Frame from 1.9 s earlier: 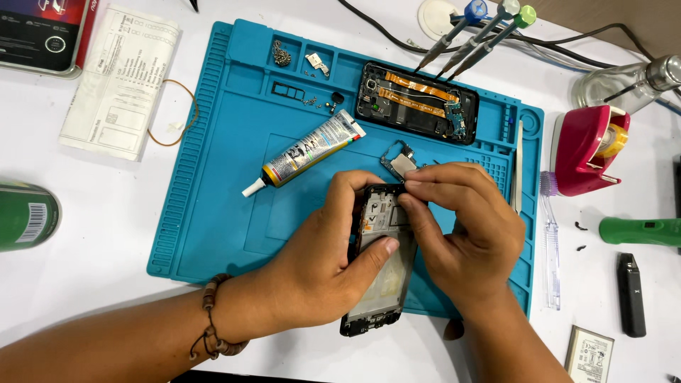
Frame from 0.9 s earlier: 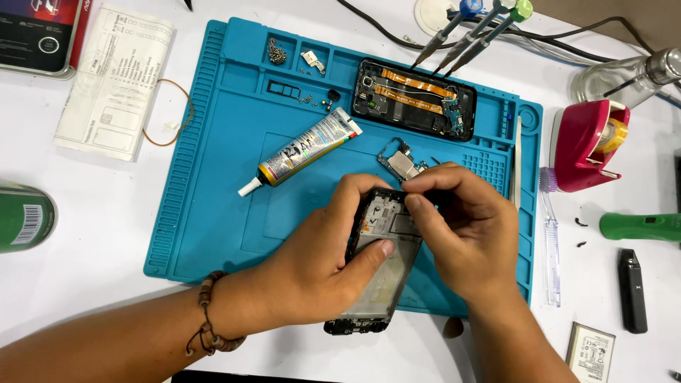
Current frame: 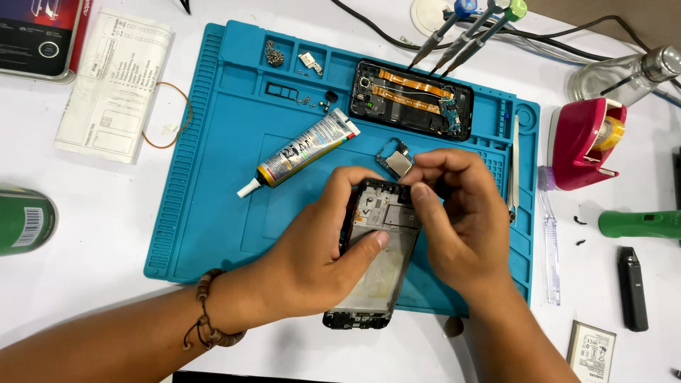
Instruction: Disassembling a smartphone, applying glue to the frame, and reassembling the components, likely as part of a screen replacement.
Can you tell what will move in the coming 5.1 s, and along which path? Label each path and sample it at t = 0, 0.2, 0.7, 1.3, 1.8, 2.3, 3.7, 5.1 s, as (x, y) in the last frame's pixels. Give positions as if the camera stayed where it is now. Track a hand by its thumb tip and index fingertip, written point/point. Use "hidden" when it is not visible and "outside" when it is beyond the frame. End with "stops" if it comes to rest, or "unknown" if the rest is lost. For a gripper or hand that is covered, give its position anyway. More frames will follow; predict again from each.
phone display frame with silver midplate: (375, 255) (372, 246) (352, 232) (357, 235) (346, 244) stops
phone motherboard: (397, 162) (397, 162) (397, 162) (407, 169) (431, 163) (408, 179) (331, 165) (361, 202)
left hand: (382, 234)/(378, 190) (378, 226)/(371, 182) (360, 206)/(353, 166) (364, 206)/(360, 151) (356, 210)/(339, 188) (358, 210)/(344, 142) (322, 156)/(333, 146) (365, 199)/(369, 178)
right hand: (421, 186)/(421, 162) (427, 187)/(427, 162) (446, 175)/(457, 144) (405, 186)/(428, 158) (447, 162)/(457, 158) (433, 174)/(437, 166) (373, 102)/(370, 95) (417, 205)/(418, 196)

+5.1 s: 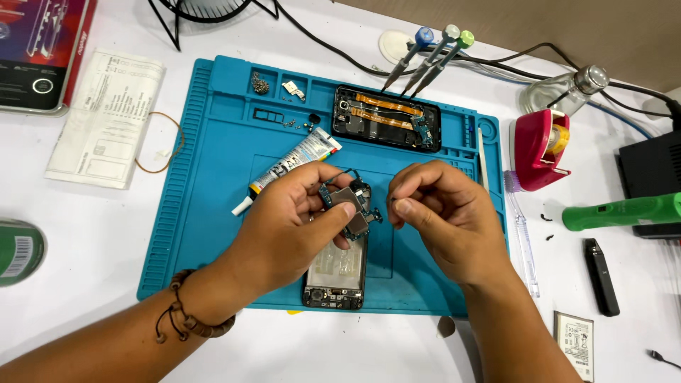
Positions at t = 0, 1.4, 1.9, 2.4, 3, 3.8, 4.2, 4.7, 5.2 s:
phone motherboard: (349, 206) (347, 203) (341, 204) (342, 197) (340, 194) (335, 181) (339, 185) (349, 196) (351, 198)
tiny front camera module: (393, 199) (367, 205) (358, 204) (361, 193) (357, 185) (351, 180) (355, 183) (366, 193) hidden
black rear camera module with flex connectors: hidden hidden hidden hidden hidden hidden (346, 114) (409, 163) (407, 172)
left hand: (351, 206)/(354, 188) (358, 217)/(360, 197) (349, 213)/(351, 203) (348, 204)/(351, 180) (342, 197)/(344, 172) (328, 191)/(329, 149) (332, 191)/(332, 151) (339, 201)/(348, 166) (339, 200)/(353, 162)
right hand: (399, 205)/(399, 198) (375, 214)/(385, 198) (369, 224)/(375, 191) (369, 218)/(372, 209) (391, 187)/(388, 180) (343, 119)/(343, 92) (357, 117)/(357, 104) (412, 177)/(423, 163) (410, 184)/(425, 170)

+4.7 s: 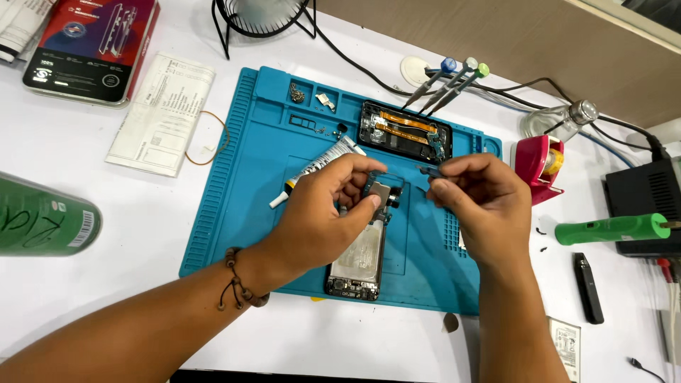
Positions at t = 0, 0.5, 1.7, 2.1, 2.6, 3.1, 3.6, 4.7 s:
phone motherboard: (380, 196) (382, 197) (387, 204) (384, 203) (393, 190) (386, 191) (390, 183) (389, 190)
black rear camera module with flex connectors: (431, 171) (430, 179) (404, 199) (403, 202) (415, 192) hidden hidden hidden
left hand: (371, 199)/(380, 169) (372, 199)/(385, 167) (387, 204)/(396, 185) (390, 208)/(397, 202) (391, 199)/(381, 161) (382, 191)/(388, 206) (384, 192)/(392, 202) (389, 210)/(391, 207)
right hand: (433, 184)/(443, 172) (431, 189)/(446, 177) (419, 192)/(413, 197) (418, 205)/(409, 196) (420, 200)/(421, 188) (413, 214)/(408, 210) (407, 210)/(407, 203) (407, 204)/(411, 197)

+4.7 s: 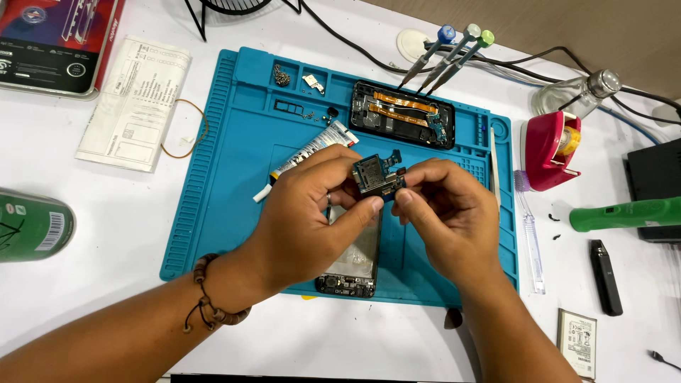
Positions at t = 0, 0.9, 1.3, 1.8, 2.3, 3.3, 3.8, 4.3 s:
phone motherboard: (378, 178) (374, 185) (388, 179) (392, 181) (396, 181) (386, 174) stops
left hand: (376, 201)/(378, 198) (377, 200)/(370, 202) (373, 196)/(363, 203) (377, 204)/(378, 194) (372, 207)/(366, 214) (370, 191)/(364, 187) (370, 192)/(363, 189) (369, 199)/(368, 186)

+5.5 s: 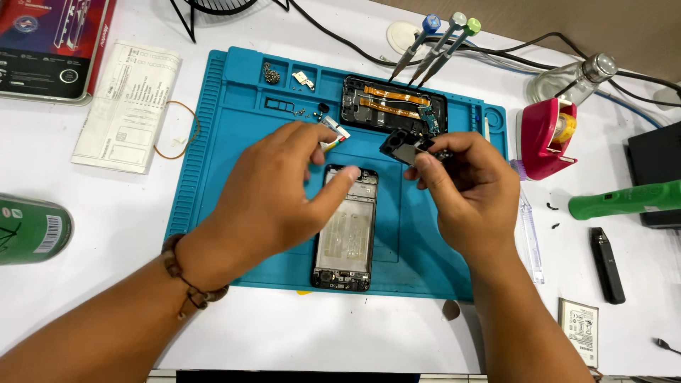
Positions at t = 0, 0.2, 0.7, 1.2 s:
phone motherboard: (413, 148) (419, 145) (419, 169) (415, 191)
black rear camera module with flex connectors: (395, 141) (401, 136) (401, 168) (398, 187)
left hand: (350, 174)/(338, 143) (373, 219)/(337, 152) (370, 227)/(339, 145) (360, 215)/(344, 145)
right hand: (421, 156)/(429, 153) (431, 149)/(435, 148) (422, 165)/(419, 164) (421, 180)/(420, 195)

